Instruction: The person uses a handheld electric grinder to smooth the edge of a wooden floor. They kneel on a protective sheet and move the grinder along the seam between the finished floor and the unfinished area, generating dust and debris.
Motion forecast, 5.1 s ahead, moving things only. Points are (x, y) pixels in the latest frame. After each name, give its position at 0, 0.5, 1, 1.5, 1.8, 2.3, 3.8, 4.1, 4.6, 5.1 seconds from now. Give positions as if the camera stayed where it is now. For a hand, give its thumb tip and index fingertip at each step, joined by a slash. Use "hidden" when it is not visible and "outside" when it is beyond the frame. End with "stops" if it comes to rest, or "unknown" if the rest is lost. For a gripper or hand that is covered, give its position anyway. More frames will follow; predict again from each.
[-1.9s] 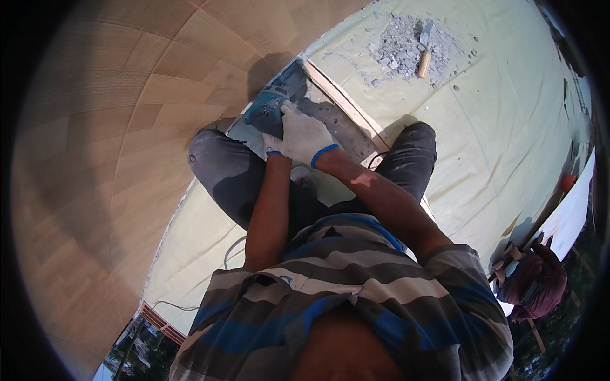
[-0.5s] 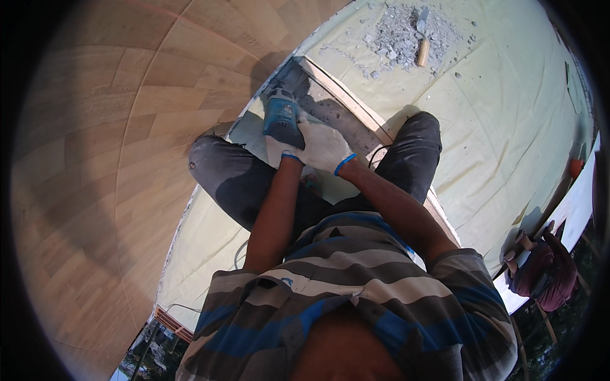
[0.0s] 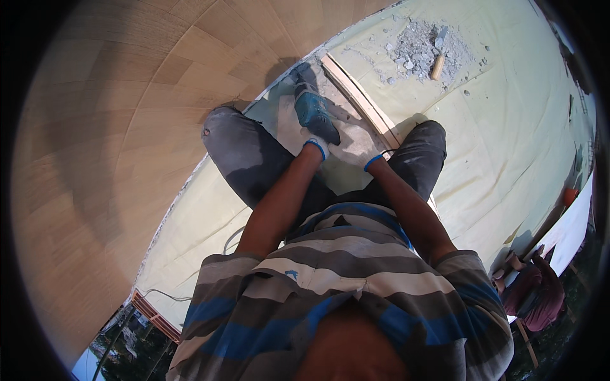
teal Makita rotary hammer drill: (311, 108) (315, 114) (312, 111) (285, 97) (281, 98) (284, 99) (290, 105) (310, 110) (329, 94) (313, 101)
left hand: (301, 113)/(324, 107) (300, 127)/(319, 117) (295, 129)/(314, 124) (256, 109)/(281, 94) (247, 110)/(271, 95) (251, 108)/(274, 97) (296, 104)/(305, 93) (284, 106)/(314, 96) (299, 92)/(336, 93) (296, 100)/(315, 95)
right hand: (330, 144)/(332, 129) (336, 147)/(339, 133) (332, 146)/(336, 134) (300, 127)/(305, 116) (291, 125)/(294, 120) (295, 130)/(298, 124) (306, 137)/(312, 124) (327, 147)/(330, 122) (353, 129)/(351, 118) (332, 133)/(335, 111)

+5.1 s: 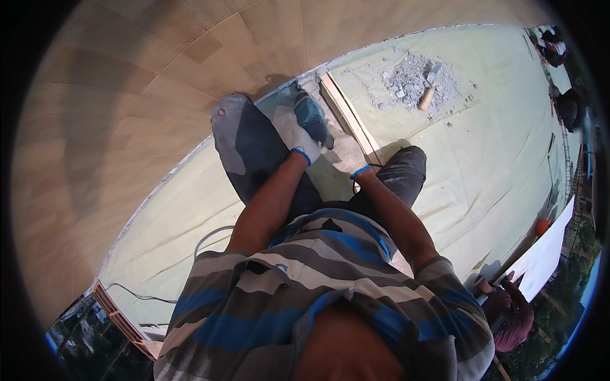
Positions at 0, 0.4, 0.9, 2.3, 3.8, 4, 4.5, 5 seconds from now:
teal Makita rotary hammer drill: (310, 112) (322, 100) (316, 90) (331, 95) (323, 103) (330, 97) (342, 89) (331, 102)
left hand: (295, 109)/(312, 108) (303, 100)/(321, 102) (300, 96)/(327, 98) (314, 99)/(335, 99) (308, 103)/(334, 107) (308, 99)/(337, 102) (311, 97)/(340, 104) (313, 100)/(332, 102)
right hand: (323, 145)/(328, 125) (328, 128)/(331, 120) (317, 115)/(319, 113) (331, 126)/(333, 123) (327, 135)/(333, 128) (331, 131)/(335, 127) (344, 114)/(344, 117) (329, 137)/(329, 134)

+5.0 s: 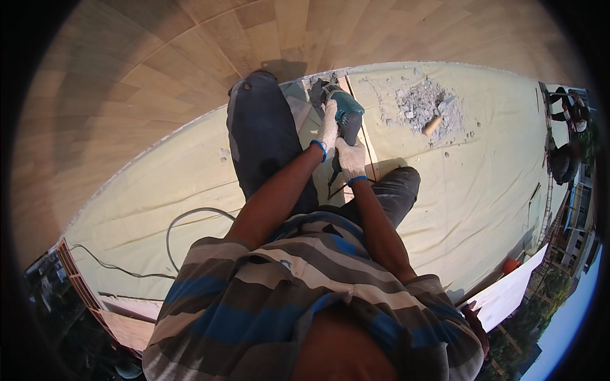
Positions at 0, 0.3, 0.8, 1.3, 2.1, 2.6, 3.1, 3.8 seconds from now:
teal Makita rotary hammer drill: (346, 106) (357, 105) (361, 100) (364, 97) (362, 96) (366, 98) (365, 99) (372, 99)
left hand: (330, 99)/(346, 106) (334, 99)/(352, 112) (334, 110)/(336, 119) (262, 32)/(261, 29) (229, 42)/(225, 49) (285, 110)/(282, 93) (293, 117)/(289, 93) (319, 103)/(313, 93)
right hand: (337, 140)/(336, 136) (347, 129)/(345, 127) (355, 119)/(351, 125) (355, 112)/(351, 117) (351, 114)/(349, 116) (358, 120)/(355, 124) (359, 121)/(357, 127) (365, 116)/(359, 126)

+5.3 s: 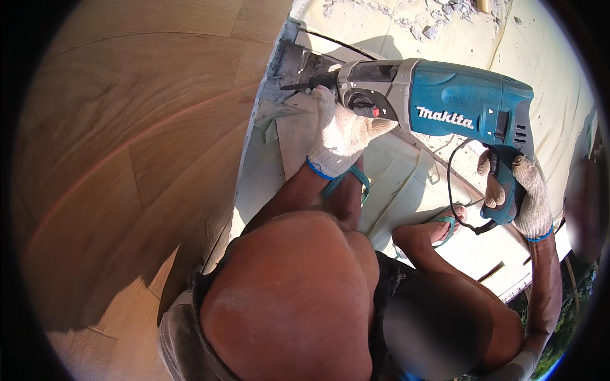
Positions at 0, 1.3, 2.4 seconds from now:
teal Makita rotary hammer drill: (443, 98) (423, 100) (451, 102)
left hand: (313, 86)/(366, 75) (300, 85)/(346, 70) (319, 83)/(365, 67)
right hand: (514, 167)/(494, 149) (486, 164)/(472, 158) (512, 159)/(494, 144)

